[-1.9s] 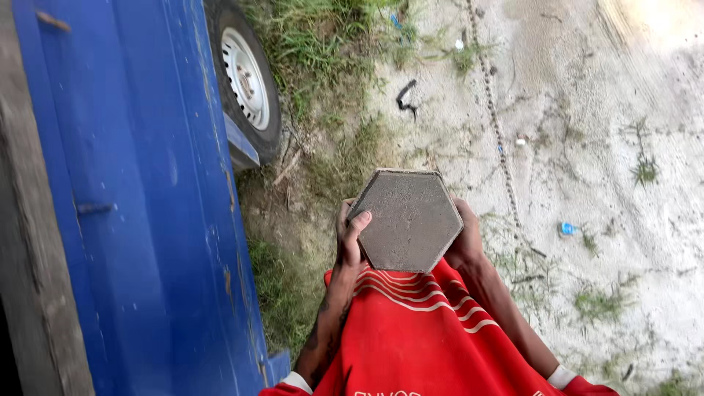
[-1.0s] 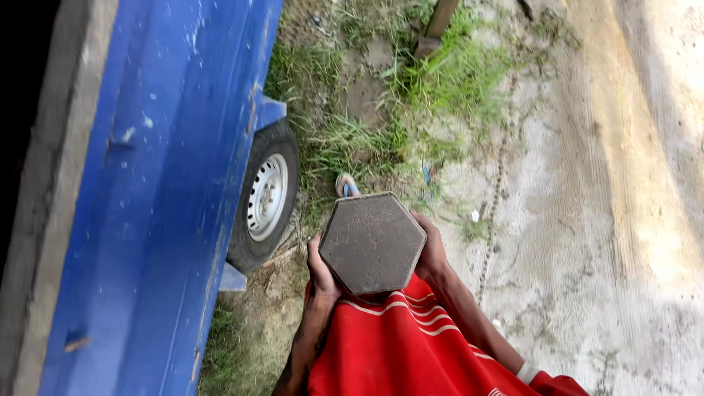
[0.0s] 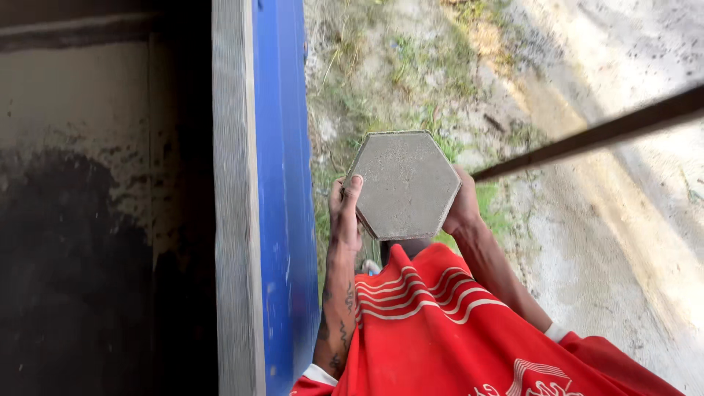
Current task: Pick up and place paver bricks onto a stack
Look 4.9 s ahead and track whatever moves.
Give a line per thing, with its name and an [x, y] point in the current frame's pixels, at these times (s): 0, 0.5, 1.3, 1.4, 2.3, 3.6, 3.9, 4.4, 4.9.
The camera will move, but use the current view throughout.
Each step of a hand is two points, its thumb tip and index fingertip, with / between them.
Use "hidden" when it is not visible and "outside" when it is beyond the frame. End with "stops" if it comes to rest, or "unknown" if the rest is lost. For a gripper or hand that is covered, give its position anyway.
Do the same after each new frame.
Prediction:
grey hexagonal paver brick: [403, 185] outside outside outside outside outside outside outside outside
left hand: [361, 174]/[361, 179] outside outside outside outside outside outside outside outside
right hand: [441, 173]/[433, 174] outside outside outside outside outside outside outside outside

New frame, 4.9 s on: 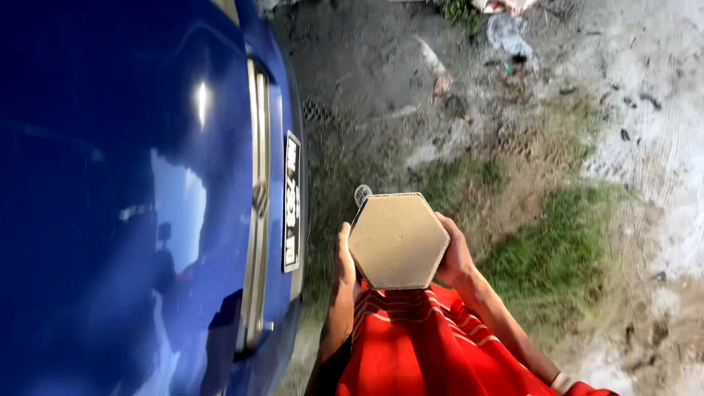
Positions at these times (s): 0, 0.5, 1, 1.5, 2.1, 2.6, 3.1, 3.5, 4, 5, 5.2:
grey hexagonal paver brick: [398, 241] [369, 1] outside outside outside outside outside outside outside outside outside
left hand: [357, 217]/[365, 216] [324, 9]/[331, 24] outside outside outside outside outside outside outside outside outside
right hand: [436, 216]/[424, 228] outside/[401, 10] outside outside outside outside outside outside outside outside outside

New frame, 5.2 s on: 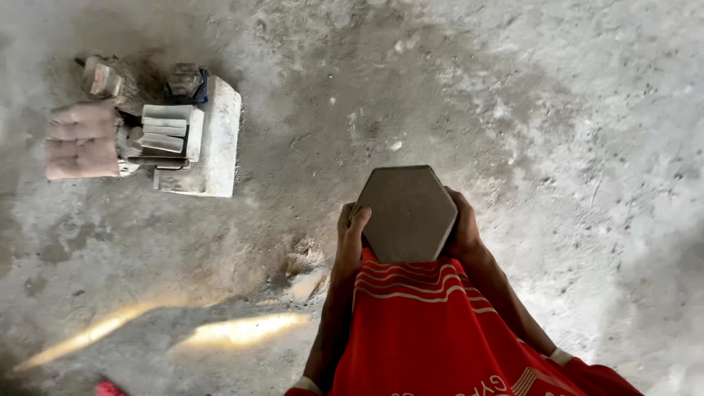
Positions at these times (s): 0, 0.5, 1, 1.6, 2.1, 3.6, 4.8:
grey hexagonal paver brick: [405, 213] [355, 14] outside outside outside outside outside
left hand: [370, 206]/[370, 210] outside/[324, 6] outside outside outside outside outside
right hand: [445, 187]/[432, 198] [394, 1]/[384, 16] outside outside outside outside outside

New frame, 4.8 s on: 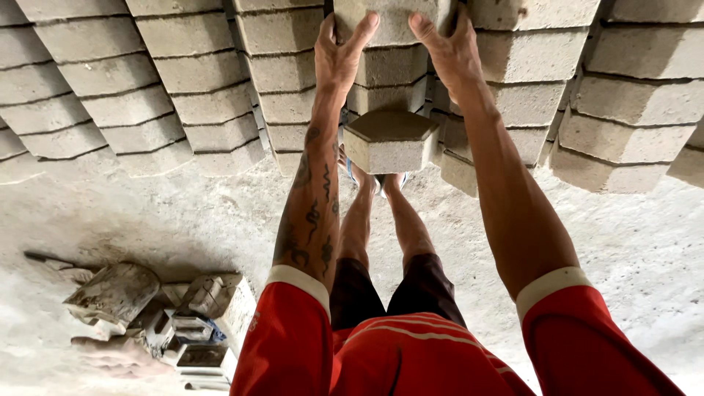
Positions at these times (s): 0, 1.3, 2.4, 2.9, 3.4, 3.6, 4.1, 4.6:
grey hexagonal paver brick: [391, 139] [387, 144] [387, 74] [395, 75] stops
left hand: [372, 22]/[347, 11] [390, 162]/[346, 131] [383, 77]/[344, 62] [393, 77]/[339, 50] [389, 102]/[345, 93] [389, 100]/[367, 91] [384, 102]/[356, 88] [364, 174]/[352, 172]
right hand: [416, 20]/[460, 2] [387, 156]/[435, 120] [400, 62]/[470, 28] [411, 61]/[478, 28] [415, 61]/[472, 32] [415, 60]/[469, 44] [425, 72]/[472, 63] [406, 147]/[421, 140]

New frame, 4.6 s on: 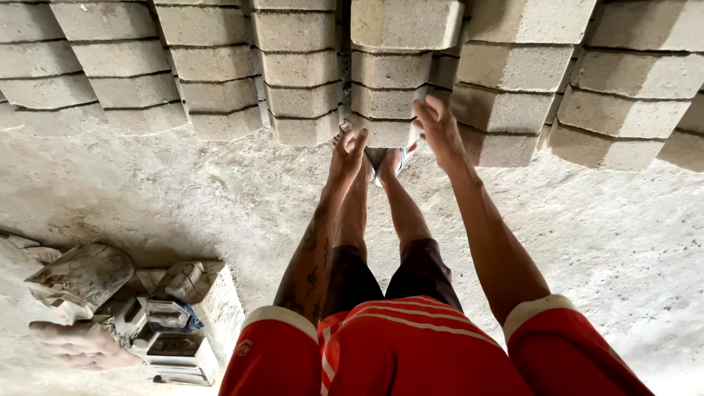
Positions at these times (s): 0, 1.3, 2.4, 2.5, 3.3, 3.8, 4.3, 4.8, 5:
left hand: [367, 129]/[353, 134] [458, 371]/[430, 327] outside outside outside outside outside outside outside
right hand: [414, 97]/[427, 99] [470, 322]/[462, 287] outside outside outside outside outside outside outside

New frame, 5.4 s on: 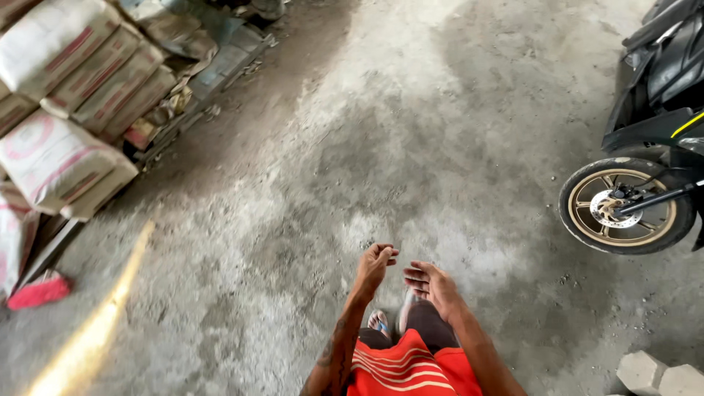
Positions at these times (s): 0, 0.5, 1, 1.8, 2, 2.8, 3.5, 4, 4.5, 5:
left hand: [391, 249]/[394, 248] [424, 118]/[425, 124] [396, 33]/[398, 39] outside outside outside outside outside outside outside
right hand: [420, 264]/[411, 263] [454, 110]/[446, 117] outside outside outside outside outside outside outside outside

